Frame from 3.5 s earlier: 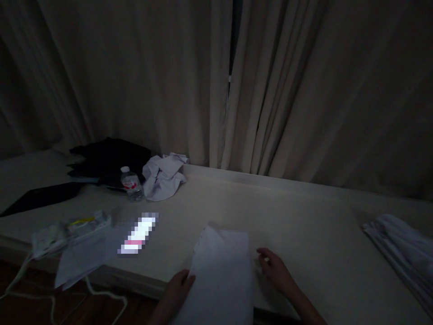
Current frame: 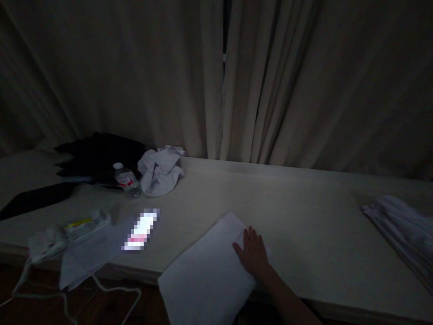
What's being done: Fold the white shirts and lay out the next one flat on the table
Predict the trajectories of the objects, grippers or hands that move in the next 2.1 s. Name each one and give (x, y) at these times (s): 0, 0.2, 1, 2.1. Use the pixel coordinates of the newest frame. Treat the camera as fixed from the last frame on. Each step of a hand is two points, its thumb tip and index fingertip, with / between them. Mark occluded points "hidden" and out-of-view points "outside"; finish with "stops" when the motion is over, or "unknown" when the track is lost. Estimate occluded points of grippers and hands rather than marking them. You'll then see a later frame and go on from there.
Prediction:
folded white shirt: (208, 274) (232, 265) (259, 258) (257, 251)
right hand: (234, 244)/(246, 230) (256, 246)/(269, 236) (289, 262)/(290, 245) (269, 234)/(270, 222)

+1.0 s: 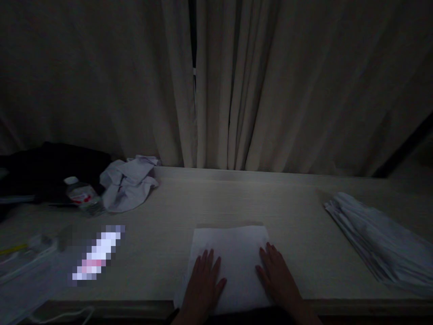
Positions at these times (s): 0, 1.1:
left hand: (219, 279)/(218, 258) (218, 256)/(216, 240)
right hand: (259, 268)/(261, 249) (241, 241)/(243, 229)

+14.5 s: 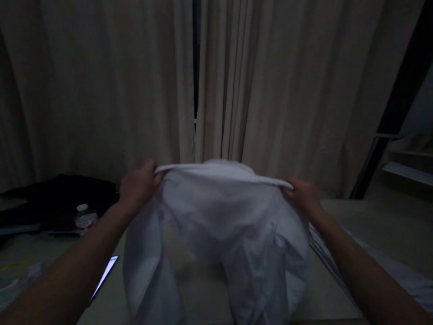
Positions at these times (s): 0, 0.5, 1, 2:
loose white collared shirt: (220, 221) (218, 272) (219, 268) (219, 268)
left hand: (168, 171)/(153, 172) (171, 317)/(172, 300) (181, 322)/outside outside
right hand: (283, 185)/(289, 188) (294, 301)/(288, 291) (273, 293)/outside (255, 321)/outside

